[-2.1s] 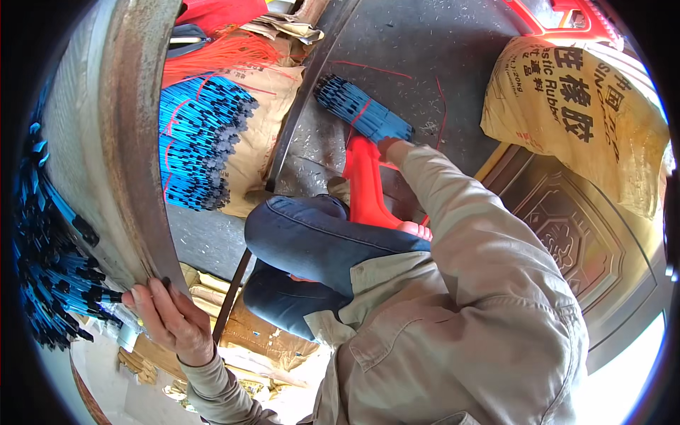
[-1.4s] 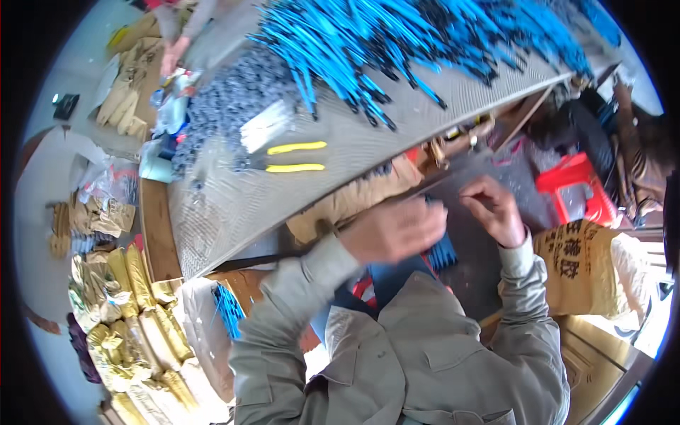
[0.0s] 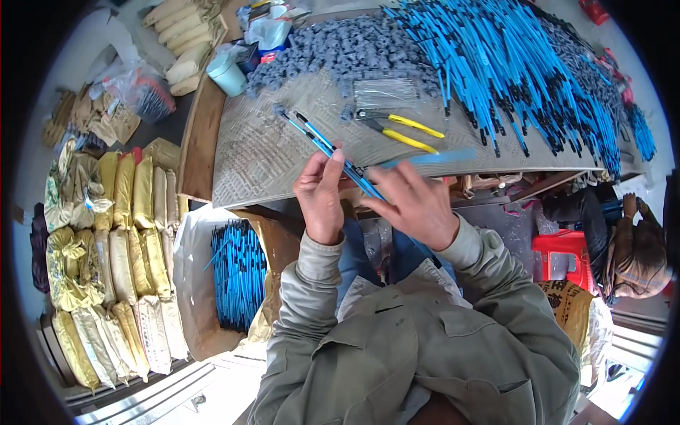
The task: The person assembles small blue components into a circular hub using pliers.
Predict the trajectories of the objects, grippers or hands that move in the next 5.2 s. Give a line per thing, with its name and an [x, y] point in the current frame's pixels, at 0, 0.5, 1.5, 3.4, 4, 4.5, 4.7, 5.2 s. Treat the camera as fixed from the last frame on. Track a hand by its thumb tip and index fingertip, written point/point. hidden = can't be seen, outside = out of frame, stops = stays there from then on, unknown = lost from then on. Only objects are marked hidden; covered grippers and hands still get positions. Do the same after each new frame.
bunch of blue ribs with black tips: [348, 168] [379, 185] [469, 216] [373, 178] [343, 194] [327, 203] [324, 187] [314, 181]
left hand: [340, 155]/[341, 146] [364, 152]/[369, 143] [486, 185]/[498, 198] [348, 123]/[376, 120] [297, 151]/[312, 154] [300, 171]/[330, 165] [293, 142]/[318, 131] [261, 159]/[281, 150]
right hand: [382, 187]/[390, 180] [387, 186]/[395, 188] outside [478, 179]/[478, 186] [401, 40]/[405, 43] [416, 25]/[426, 24] [460, 107]/[468, 105] [404, 44]/[413, 46]

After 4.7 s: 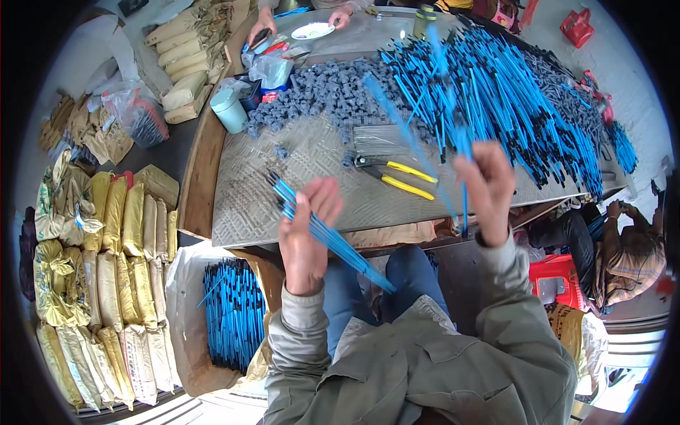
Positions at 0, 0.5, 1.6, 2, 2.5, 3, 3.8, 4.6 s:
bunch of blue ribs with black tips: [329, 236] [323, 231] [349, 215] [362, 226] [374, 263] [355, 244] [355, 233] [360, 276]
left hand: [300, 192]/[323, 181] [273, 208]/[292, 200] [316, 168]/[336, 152] [331, 201]/[341, 186] [351, 224]/[368, 220] [322, 197]/[334, 188] [318, 190]/[324, 179] [342, 248]/[360, 238]
right hand: [455, 158]/[462, 156] [400, 92]/[408, 94] [470, 249]/[456, 251] [449, 215]/[446, 213] [465, 210]/[464, 216] [437, 188]/[435, 190] [451, 278]/[452, 272] [424, 123]/[425, 123]

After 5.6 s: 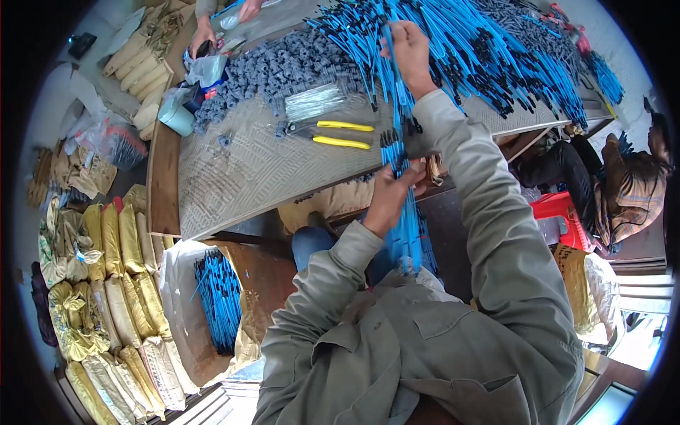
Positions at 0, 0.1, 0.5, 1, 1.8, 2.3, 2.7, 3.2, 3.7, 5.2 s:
bunch of blue ribs with black tips: [402, 202] [407, 184] [407, 171] [403, 168] [398, 172] [379, 224] [310, 216] [285, 226] [265, 231] [249, 231]
left hand: [413, 165]/[417, 163] [405, 144]/[409, 142] [396, 129]/[400, 128] [391, 131]/[392, 129] [387, 138]/[391, 137] [362, 182]/[375, 181] [270, 185]/[284, 174] [240, 200]/[250, 196] [243, 213]/[240, 207] [251, 213]/[241, 203]
right hand: [388, 28]/[381, 29] [384, 20]/[379, 22] [445, 88]/[437, 87] [416, 124]/[421, 115] [401, 120]/[414, 119] [380, 79]/[395, 77] [398, 155]/[392, 141] [402, 238]/[383, 232] [390, 202]/[385, 192] [391, 236]/[382, 221]

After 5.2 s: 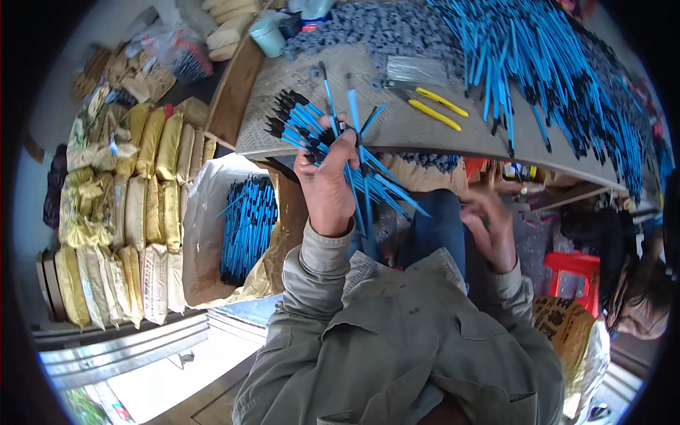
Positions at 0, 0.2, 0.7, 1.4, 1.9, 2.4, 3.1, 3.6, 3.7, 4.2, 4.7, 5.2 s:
bunch of blue ribs with black tips: [335, 154] [364, 166] [426, 189] [400, 190] [339, 173] [361, 256] [367, 133] stops
thin metal wire: hidden hidden hidden hidden hidden hidden hidden [389, 119] [388, 119] [382, 118] [376, 116] [371, 117]
left hand: [346, 136]/[337, 124] [390, 160]/[385, 143] [444, 212]/[448, 199] [445, 241]/[453, 216] [389, 222]/[415, 158] [379, 287]/[403, 248] [377, 144]/[385, 128] [379, 143]/[387, 130] [379, 145]/[387, 130] [376, 143]/[383, 127] [375, 145]/[376, 122] [376, 148]/[374, 125]
right hand: [460, 218]/[458, 200] [422, 200]/[419, 168] [439, 194]/[445, 183] [453, 204]/[407, 172] [416, 245]/[368, 245] [422, 162]/[356, 155] [416, 69]/[419, 68] [418, 126]/[411, 116] [421, 132]/[408, 117] [428, 135]/[402, 110] [415, 129]/[394, 108] [408, 135]/[388, 110]

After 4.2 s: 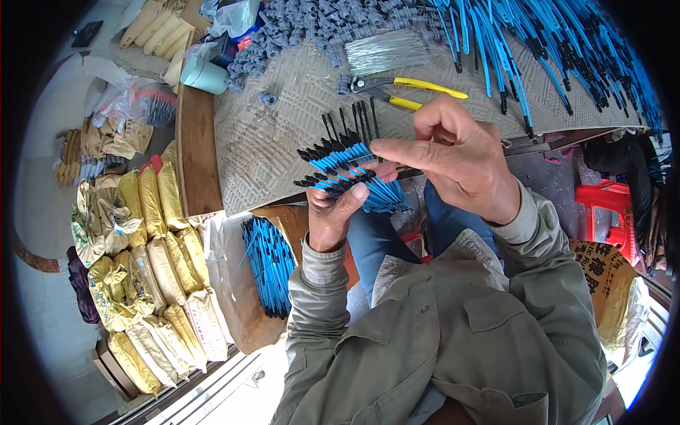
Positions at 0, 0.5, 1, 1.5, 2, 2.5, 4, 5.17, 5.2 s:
thin metal wire: [361, 160] [353, 164] [347, 168] [349, 166] [347, 164] [344, 169] [347, 174] [344, 178] [343, 178]
left hand: [365, 189]/[368, 159] [365, 190]/[358, 156] [367, 190]/[357, 159] [364, 190]/[350, 159] [364, 187]/[352, 164] [363, 186]/[352, 164] [373, 194]/[366, 166] [371, 202]/[365, 170] [373, 203]/[367, 171]
right hand: [427, 157]/[384, 147] [409, 159]/[373, 152] [402, 169]/[365, 158] [412, 168]/[371, 154] [416, 166]/[371, 152] [413, 168]/[368, 159] [390, 171]/[373, 161] [390, 173]/[375, 167] [389, 174]/[374, 167]

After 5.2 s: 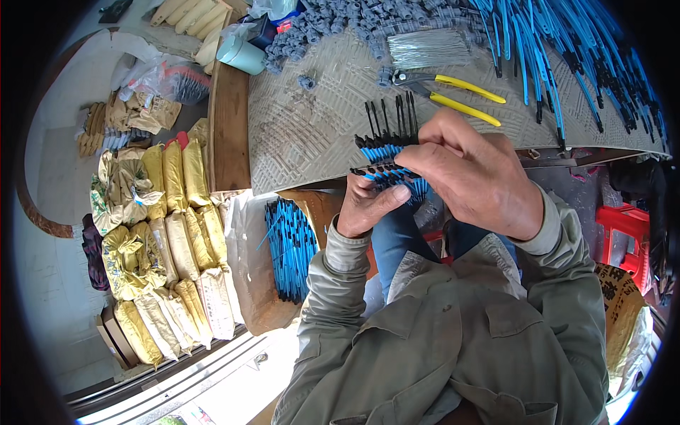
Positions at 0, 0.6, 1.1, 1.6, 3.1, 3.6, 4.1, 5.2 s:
thin metal wire: [382, 166] [385, 164] [390, 163] [392, 161] [367, 161] [368, 163] [370, 164] [373, 159]
thin metal wire: hidden hidden hidden hidden [395, 119] [403, 127] [403, 130] [369, 128]
left hand: [406, 195]/[403, 163] [384, 171]/[406, 171] [401, 183]/[415, 182] [425, 181]/[426, 162] [417, 178]/[419, 160] [419, 184]/[420, 165] [419, 185]/[422, 164] [417, 182]/[420, 159]
right hand: [428, 167]/[415, 158] [427, 162]/[415, 153] [432, 166]/[417, 155] [427, 41]/[430, 39] [453, 126]/[418, 111] [428, 123]/[418, 117] [427, 128]/[434, 122] [395, 134]/[379, 126]

